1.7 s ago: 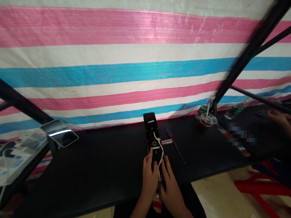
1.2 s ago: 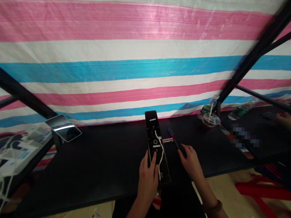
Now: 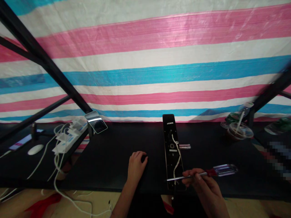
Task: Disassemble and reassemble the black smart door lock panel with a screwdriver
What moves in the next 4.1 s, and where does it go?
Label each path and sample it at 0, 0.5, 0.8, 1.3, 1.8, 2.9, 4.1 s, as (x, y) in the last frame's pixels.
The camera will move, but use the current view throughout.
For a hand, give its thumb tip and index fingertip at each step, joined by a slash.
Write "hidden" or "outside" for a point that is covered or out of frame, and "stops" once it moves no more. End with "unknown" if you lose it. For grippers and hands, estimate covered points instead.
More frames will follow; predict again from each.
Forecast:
screwdriver with purple and red handle: (206, 174) (203, 175) (203, 175) (202, 171) (210, 173) (193, 108) (177, 104)
left hand: (146, 157)/(147, 155) (146, 155)/(148, 155) (145, 154)/(147, 154) (159, 169)/(158, 169) (166, 173)/(165, 173) (171, 155)/(164, 145) (170, 156)/(164, 145)
right hand: (197, 174)/(192, 173) (194, 177)/(190, 176) (194, 176)/(189, 176) (192, 172)/(187, 172) (198, 173)/(193, 172) (185, 108)/(182, 111) (172, 107)/(174, 106)

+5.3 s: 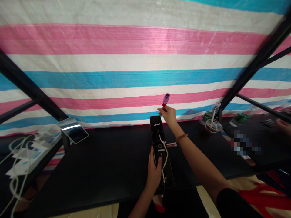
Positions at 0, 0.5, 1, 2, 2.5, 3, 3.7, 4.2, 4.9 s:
screwdriver with purple and red handle: (164, 107) (166, 108) (199, 147) (189, 166) (190, 198) (193, 187) (188, 174) (174, 153) (157, 137)
left hand: (159, 157)/(152, 147) (159, 157)/(152, 147) (147, 161)/(147, 153) (152, 167)/(150, 167) (151, 167)/(148, 167) (150, 161)/(147, 161) (152, 156)/(151, 157) (160, 165)/(155, 160) (159, 169)/(156, 159)
right hand: (158, 108)/(159, 112) (161, 109)/(162, 112) (194, 144)/(189, 147) (180, 167)/(174, 168) (179, 194)/(170, 187) (179, 181)/(173, 177) (183, 171)/(176, 168) (167, 150)/(161, 150) (153, 139)/(151, 139)

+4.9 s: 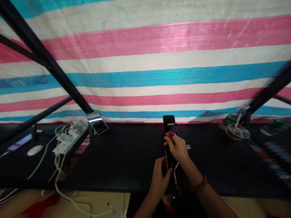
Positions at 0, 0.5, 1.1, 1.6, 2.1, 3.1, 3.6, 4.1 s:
screwdriver with purple and red handle: (170, 136) (172, 139) (175, 139) (174, 139) (174, 138) (182, 139) (212, 158) (207, 157)
left hand: (171, 168)/(168, 158) (106, 123)/(102, 122) (166, 155)/(163, 145) (170, 148)/(171, 140) (170, 150)/(170, 142) (170, 150)/(169, 141) (161, 147)/(161, 138) (105, 117)/(100, 116)
right hand: (167, 137)/(165, 137) (167, 141)/(165, 143) (170, 141)/(167, 142) (170, 141)/(167, 140) (169, 139)/(168, 140) (172, 138)/(173, 140) (208, 154)/(204, 156) (202, 155)/(199, 157)

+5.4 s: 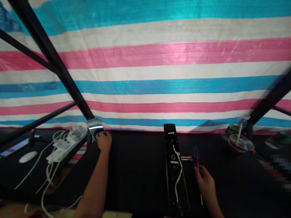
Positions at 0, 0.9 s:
left hand: (109, 130)/(104, 129) (137, 156)/(139, 156)

